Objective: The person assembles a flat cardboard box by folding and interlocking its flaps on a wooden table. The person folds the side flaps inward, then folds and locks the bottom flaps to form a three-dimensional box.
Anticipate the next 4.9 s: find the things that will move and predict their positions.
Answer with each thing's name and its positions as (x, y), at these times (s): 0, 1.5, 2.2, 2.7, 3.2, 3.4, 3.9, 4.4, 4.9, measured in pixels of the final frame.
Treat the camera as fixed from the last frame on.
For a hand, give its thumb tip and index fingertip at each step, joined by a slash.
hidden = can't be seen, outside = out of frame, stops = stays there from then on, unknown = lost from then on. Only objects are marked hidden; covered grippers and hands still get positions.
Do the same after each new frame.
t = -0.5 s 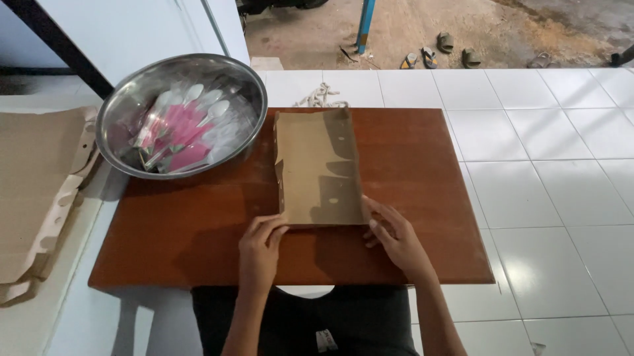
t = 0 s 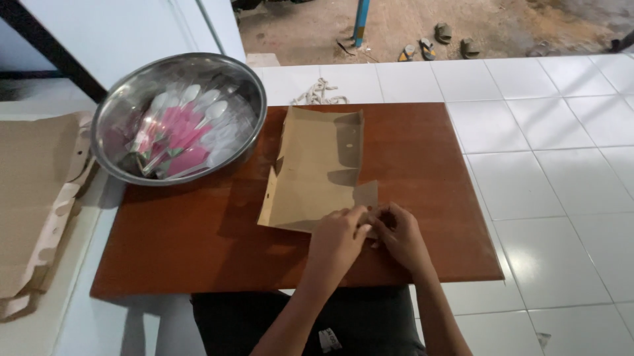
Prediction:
brown cardboard box: (316, 172) (329, 193) (330, 189) (330, 186) (339, 180) (345, 186) (360, 197) (359, 206) (365, 204)
left hand: (368, 229)/(363, 212) (365, 252)/(371, 248) (296, 238)/(280, 198) (291, 241)/(278, 192) (293, 236)/(281, 198) (296, 231)/(288, 196) (296, 202)/(302, 207) (291, 204)/(297, 209) (299, 206)/(299, 215)
right hand: (371, 219)/(373, 221) (363, 253)/(374, 243) (350, 215)/(350, 195) (289, 191)/(284, 176) (295, 192)/(289, 178) (297, 199)/(297, 195) (311, 205)/(315, 206) (309, 210)/(311, 211) (312, 207)/(314, 196)

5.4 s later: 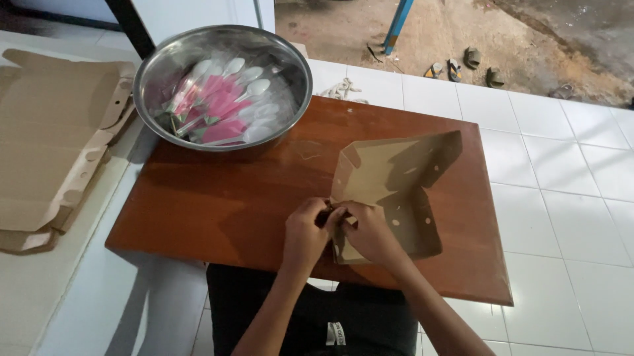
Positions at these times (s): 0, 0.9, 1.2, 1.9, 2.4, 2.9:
brown cardboard box: (392, 197) (356, 204) (354, 216) (343, 219) (337, 216) (343, 209)
left hand: (342, 211)/(331, 211) (387, 225)/(375, 215) (406, 217)/(401, 221) (397, 239)/(395, 224) (396, 234)/(399, 220) (410, 236)/(394, 225)
right hand: (341, 219)/(332, 208) (410, 239)/(407, 220) (408, 248)/(409, 223) (398, 235)/(399, 223) (394, 234)/(400, 226) (393, 233)/(402, 227)

